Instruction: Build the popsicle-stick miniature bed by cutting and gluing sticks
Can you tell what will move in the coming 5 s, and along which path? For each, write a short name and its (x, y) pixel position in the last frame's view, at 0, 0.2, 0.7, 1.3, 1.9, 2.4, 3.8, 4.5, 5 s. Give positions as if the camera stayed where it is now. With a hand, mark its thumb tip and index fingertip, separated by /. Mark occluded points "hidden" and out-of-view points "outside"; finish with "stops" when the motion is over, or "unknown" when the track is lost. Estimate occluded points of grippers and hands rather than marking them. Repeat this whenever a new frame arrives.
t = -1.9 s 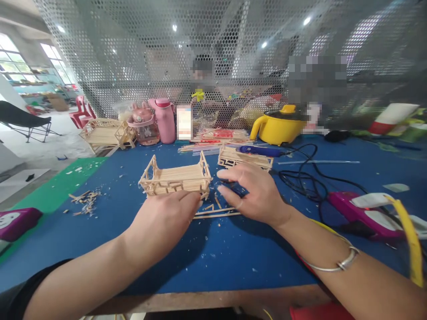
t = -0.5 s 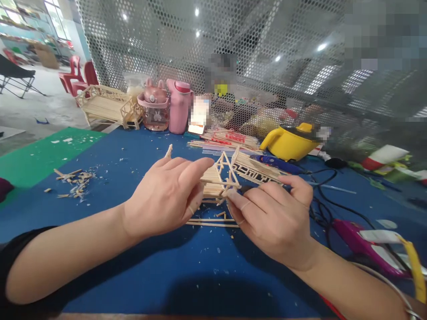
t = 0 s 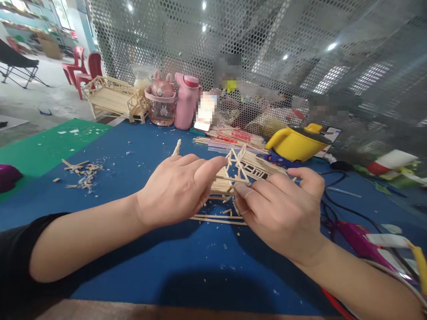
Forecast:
miniature stick bed with lattice rail: (212, 180) (211, 181) (212, 180) (221, 179) (217, 177) (223, 179) (223, 181) (223, 180) (231, 182)
thin wooden stick: (227, 179) (226, 179) (227, 179) (233, 183) (233, 182) (237, 185) (234, 184) (237, 184) (239, 184)
left hand: (209, 179)/(222, 162) (208, 179)/(223, 162) (208, 179)/(223, 162) (225, 183)/(232, 162) (242, 186)/(255, 159) (241, 188)/(265, 156) (234, 186)/(256, 154) (235, 185)/(262, 155) (233, 185)/(267, 154)
right hand: (240, 189)/(242, 194) (241, 189)/(239, 193) (240, 192)/(238, 193) (264, 185)/(268, 175) (260, 194)/(258, 182) (255, 199)/(251, 188) (250, 194)/(245, 188) (253, 195)/(257, 186) (259, 205)/(246, 195)

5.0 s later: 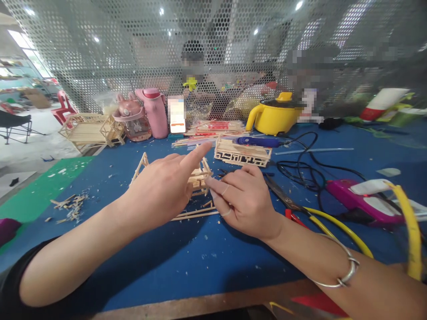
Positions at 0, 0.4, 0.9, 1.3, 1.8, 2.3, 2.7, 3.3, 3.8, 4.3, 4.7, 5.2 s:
miniature stick bed with lattice rail: (183, 178) (169, 182) (169, 185) (166, 182) (168, 182) (166, 181) (168, 180) (159, 185) (172, 183) (171, 170) (167, 175) (179, 166)
scissors with red and yellow handles: (298, 211) (298, 211) (295, 211) (280, 199) (277, 198) stops
thin wooden stick: (197, 177) (177, 180) hidden hidden hidden hidden hidden hidden hidden hidden hidden hidden
left hand: (189, 179)/(208, 143) (151, 174)/(155, 156) (151, 182)/(153, 180) (148, 182)/(150, 181) (153, 189)/(155, 173) (152, 188)/(155, 173) (151, 188)/(156, 174) (141, 186)/(145, 166) (159, 189)/(158, 171) (145, 181)/(137, 151) (137, 161)/(144, 148) (169, 164)/(174, 160)
right hand: (215, 191)/(204, 185) (247, 174)/(273, 195) (293, 233)/(284, 216) (279, 221)/(269, 208) (195, 187)/(192, 175) (195, 180)/(192, 181) (197, 183)/(189, 173) (225, 157)/(222, 154) (217, 202)/(209, 201) (180, 202)/(183, 204) (188, 182)/(185, 185) (187, 178)/(184, 180)

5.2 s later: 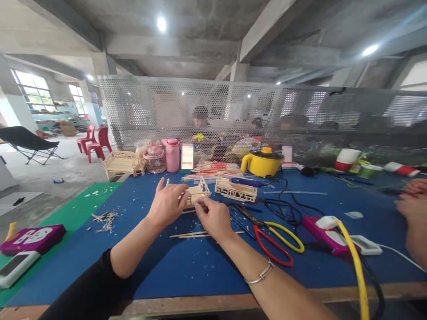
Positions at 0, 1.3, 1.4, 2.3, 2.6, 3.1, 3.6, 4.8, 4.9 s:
miniature stick bed with lattice rail: (192, 194) (190, 195) (190, 196) (188, 198) (186, 198) (184, 196) (184, 196) (189, 199) (189, 199)
short wooden stick piece: (193, 202) (191, 214) (191, 215) (199, 203) (194, 200) (195, 203) (228, 190) (194, 198) (194, 198)
left hand: (186, 192)/(189, 190) (186, 195)/(189, 194) (186, 195)/(189, 194) (178, 201)/(191, 188) (187, 205)/(199, 188) (191, 201)/(190, 201) (200, 218)/(197, 224) (193, 199)/(198, 181) (193, 199)/(198, 179)
right hand: (196, 203)/(194, 204) (197, 215)/(189, 215) (196, 216)/(189, 215) (201, 203)/(198, 204) (198, 204)/(195, 205) (194, 203)/(194, 203) (230, 189)/(229, 184) (198, 202)/(196, 206) (198, 202)/(196, 204)

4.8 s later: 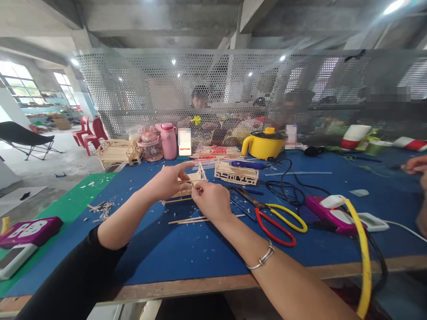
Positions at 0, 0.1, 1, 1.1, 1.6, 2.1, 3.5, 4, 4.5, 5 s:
short wooden stick piece: (191, 184) (192, 184) (208, 179) (208, 179) (209, 178) hidden (201, 186) (203, 184) (205, 178) (192, 183)
right hand: (196, 188)/(195, 191) (196, 187)/(195, 190) (210, 180)/(209, 183) (210, 180)/(209, 183) (211, 180)/(209, 181) (214, 174)/(215, 181) (202, 189)/(201, 192) (206, 186)/(204, 189) (208, 180)/(208, 183) (194, 186)/(190, 183)

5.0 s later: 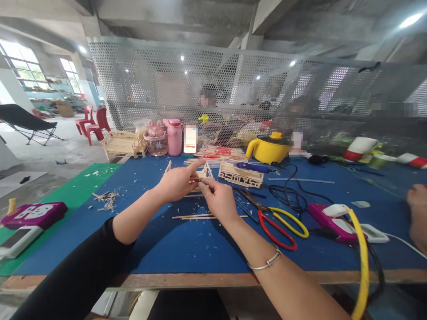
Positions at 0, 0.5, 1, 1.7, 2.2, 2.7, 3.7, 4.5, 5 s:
miniature stick bed with lattice rail: (192, 180) (192, 180) (184, 168) (190, 172) (193, 178) (199, 178) (190, 183) stops
short wooden stick piece: (199, 180) (201, 181) (220, 177) hidden hidden hidden hidden hidden hidden
left hand: (197, 182)/(205, 161) (197, 185)/(208, 164) (184, 156)/(184, 164) (186, 177)/(190, 179) (196, 196)/(196, 195) (184, 192)/(186, 191) (176, 207)/(176, 202) (178, 208)/(177, 204) (182, 206)/(177, 203)
right hand: (201, 183)/(196, 180) (203, 182)/(200, 184) (224, 173)/(221, 176) (220, 163)/(220, 167) (218, 158)/(218, 162) unknown

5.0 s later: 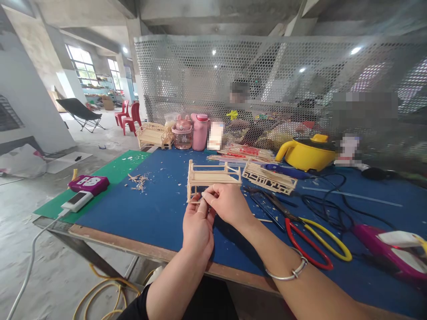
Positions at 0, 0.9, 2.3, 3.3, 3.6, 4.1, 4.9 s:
miniature stick bed with lattice rail: (213, 177) (216, 186) (216, 185) (216, 185) (216, 186) (217, 186) (209, 181)
right hand: (204, 194)/(202, 199) (228, 178)/(235, 179) (229, 177)/(231, 172) (275, 159)/(273, 151) (298, 159)/(303, 153) (278, 155)/(280, 150) (207, 191)/(205, 193)

